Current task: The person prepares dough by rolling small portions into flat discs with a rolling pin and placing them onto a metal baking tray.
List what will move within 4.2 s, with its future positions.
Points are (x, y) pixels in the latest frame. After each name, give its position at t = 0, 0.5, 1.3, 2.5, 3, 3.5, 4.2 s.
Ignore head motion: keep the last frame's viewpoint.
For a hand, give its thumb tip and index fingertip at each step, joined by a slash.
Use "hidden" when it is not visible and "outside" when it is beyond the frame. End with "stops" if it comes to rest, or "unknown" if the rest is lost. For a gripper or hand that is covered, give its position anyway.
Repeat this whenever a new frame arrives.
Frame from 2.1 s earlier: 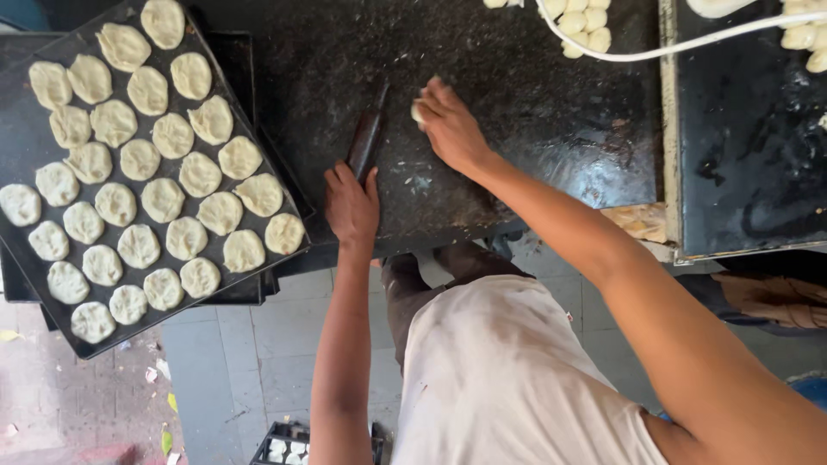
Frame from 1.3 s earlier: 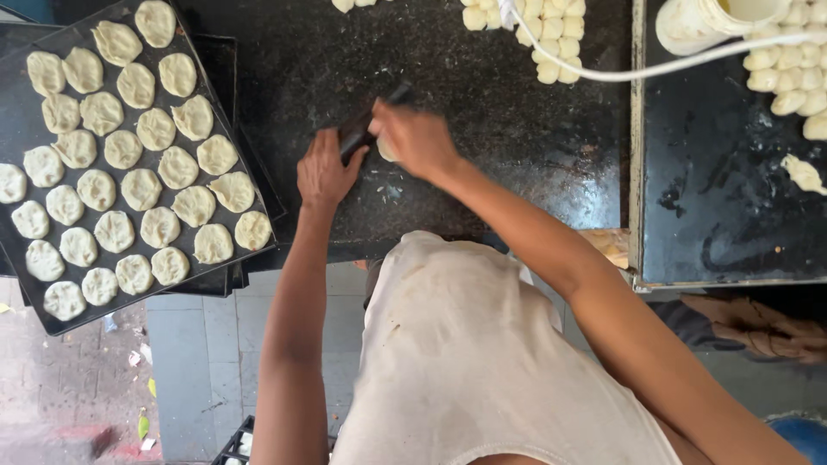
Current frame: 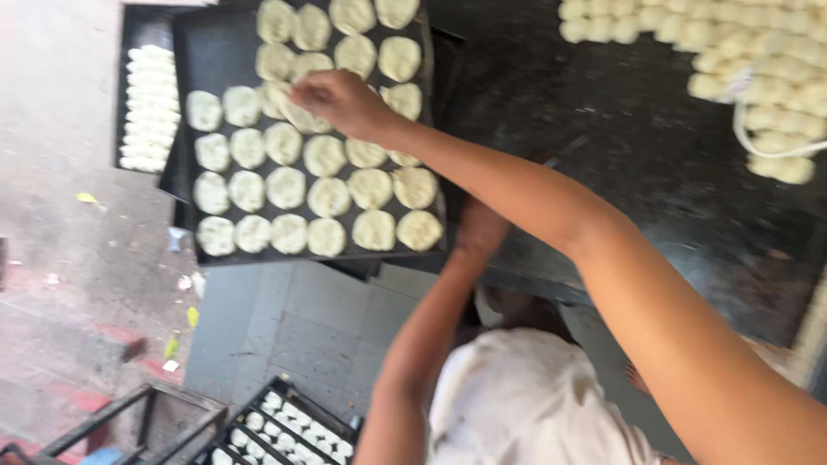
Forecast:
dark wooden rolling pin: (522, 165) (513, 158) (533, 169) (517, 158) (512, 161) (534, 174) (519, 188)
small dough piece: (297, 108) (194, 79) (227, 64) (239, 80) stops
small dough piece: hidden hidden hidden (589, 133) (577, 165) (566, 197) (557, 195)
left hand: (512, 205)/(502, 180) (490, 203)/(474, 179) (511, 208)/(502, 188) (509, 186)/(483, 171) (506, 188)/(481, 173) (527, 188)/(494, 174) (527, 217)/(497, 206)
right hand: (298, 104)/(301, 105) (289, 108)/(281, 96) (209, 46)/(212, 39) (598, 138)/(593, 121) (557, 171)/(542, 160) (567, 194)/(568, 172) (570, 181)/(581, 161)

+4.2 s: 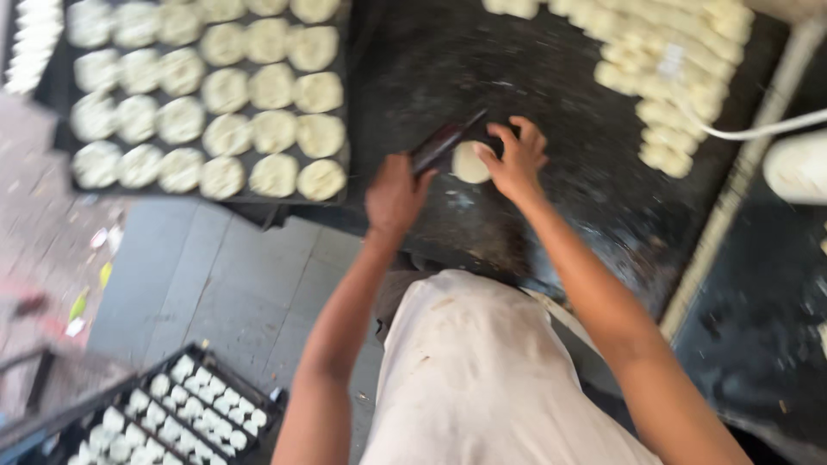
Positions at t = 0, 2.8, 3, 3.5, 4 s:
dark wooden rolling pin: (435, 147) hidden (485, 173) (457, 170) (448, 138)
small dough piece: (470, 161) hidden outside stops
small dough piece: hidden (495, 6) (495, 6) (508, 10) (504, 147)
left hand: (439, 178)/(412, 163) (445, 204)/(443, 175) (446, 206)/(442, 180) (438, 193)/(423, 163) (440, 166)/(415, 147)
right hand: (484, 149)/(496, 131) outside outside (497, 11)/outside (500, 169)/(491, 155)

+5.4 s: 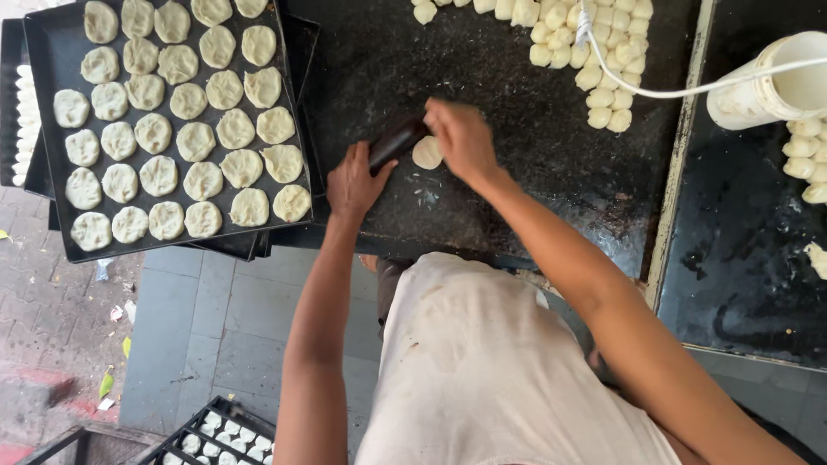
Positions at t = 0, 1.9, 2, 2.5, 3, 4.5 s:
dark wooden rolling pin: (395, 142) (430, 146) (428, 153) (402, 159) (394, 143) (386, 141)
small dough piece: (428, 152) (58, 78) (68, 73) stops
small dough piece: (424, 12) (424, 12) (424, 12) (430, 6) (446, 131) (430, 159)
left hand: (395, 163)/(367, 147) (409, 196)/(394, 172) (411, 197)/(396, 174) (390, 187)/(368, 166) (389, 170)/(364, 157) (391, 166)/(365, 163)
right hand: (426, 129)/(428, 112) (49, 49)/(44, 52) (50, 72)/(39, 77) (426, 16)/outside (448, 143)/(450, 118) (432, 157)/(436, 144)

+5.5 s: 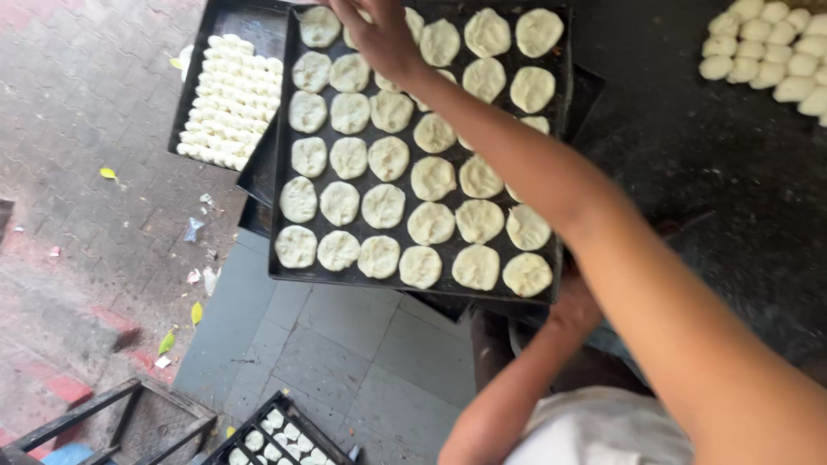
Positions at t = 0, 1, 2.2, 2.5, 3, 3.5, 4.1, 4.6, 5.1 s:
dark wooden rolling pin: (656, 232) (630, 281) (631, 274) (640, 275) (655, 279) (659, 289) (652, 281) (700, 277) (693, 269)
metal baking tray of dough discs: (416, 145) (410, 160) outside outside outside outside outside outside outside
small dough piece: (349, 72) hidden hidden hidden outside hidden hidden outside hidden
small dough piece: (311, 70) hidden hidden hidden outside hidden hidden outside hidden
small dough piece: (319, 26) hidden hidden hidden outside hidden hidden outside hidden
left hand: (602, 278)/(600, 248) (388, 253)/(387, 246) outside outside outside outside outside outside outside

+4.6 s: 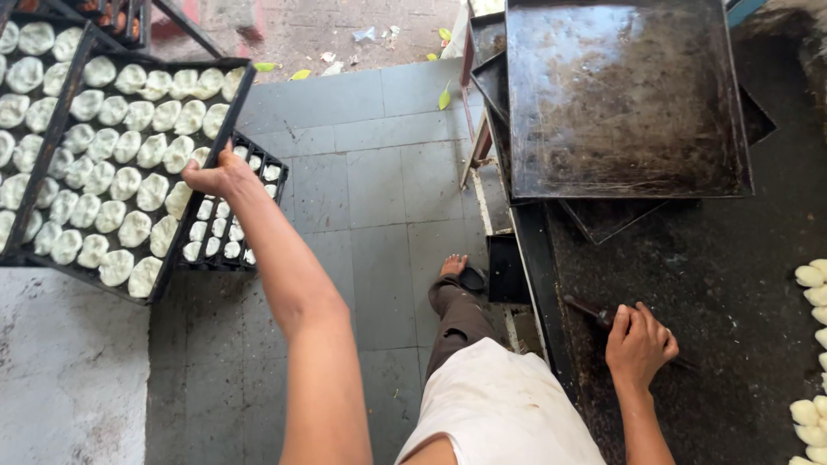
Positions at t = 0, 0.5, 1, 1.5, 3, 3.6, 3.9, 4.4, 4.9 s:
dark wooden rolling pin: (629, 331) (630, 324) (628, 314) (642, 306) (659, 254) (662, 257) (658, 290) (650, 269) (649, 253)
metal baking tray of dough discs: (129, 171) (70, 184) (163, 188) hidden hidden hidden hidden hidden hidden
small dough piece: hidden hidden hidden hidden (657, 306) (653, 313) (656, 304) (656, 304) (569, 184)
left hand: (181, 160)/(184, 145) (116, 211)/(122, 209) (450, 267)/(471, 253) (610, 295)/(637, 273) (622, 260)/(633, 232) (633, 263)/(648, 233) (649, 283)/(664, 253) (621, 270)/(654, 251) (605, 257)/(629, 234)
right hand: (622, 311)/(624, 313) (626, 311)/(628, 315) (631, 294)/(632, 302) (720, 381)/(742, 387) (664, 321)/(692, 312) (621, 300)/(673, 307) (711, 326)/(722, 317) (706, 318)/(731, 319) (607, 191)/(595, 187)

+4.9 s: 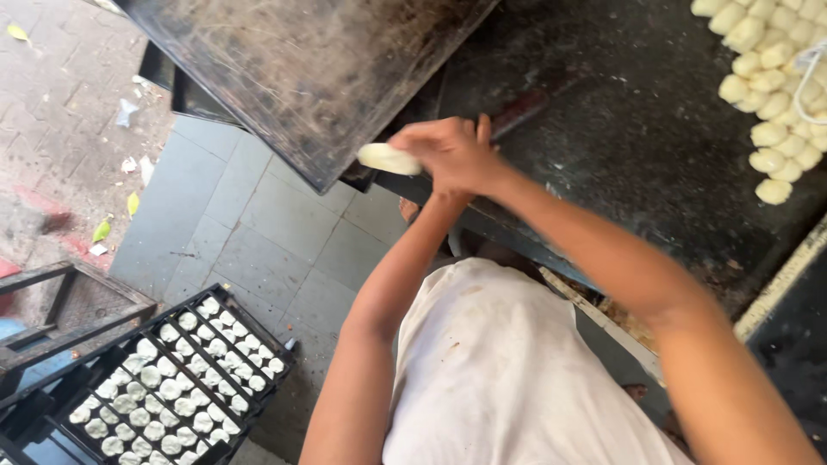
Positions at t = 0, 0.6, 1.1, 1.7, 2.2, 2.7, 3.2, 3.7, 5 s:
dark wooden rolling pin: (514, 112) (521, 132) (540, 114) (537, 103) (538, 103) (538, 102) (540, 102) (538, 100) (530, 126)
small dough piece: (389, 159) (333, 174) stops
small dough piece: hidden hidden (741, 74) (595, 123) (586, 128) (577, 132) (578, 141) (583, 141) (569, 155)
left hand: (491, 152)/(484, 119) (496, 162)/(483, 131) (524, 137)/(506, 107) (525, 128)/(506, 99) (523, 128)/(505, 98) (523, 126)/(507, 94) (523, 129)/(507, 97) (522, 129)/(507, 95) (522, 152)/(508, 126)
right hand: (406, 152)/(400, 151) (442, 143)/(448, 140) (715, 99)/(709, 91) (603, 147)/(598, 133) (593, 119)/(601, 94) (580, 149)/(576, 121) (583, 147)/(582, 120) (584, 152)/(587, 120) (576, 149)/(588, 136)

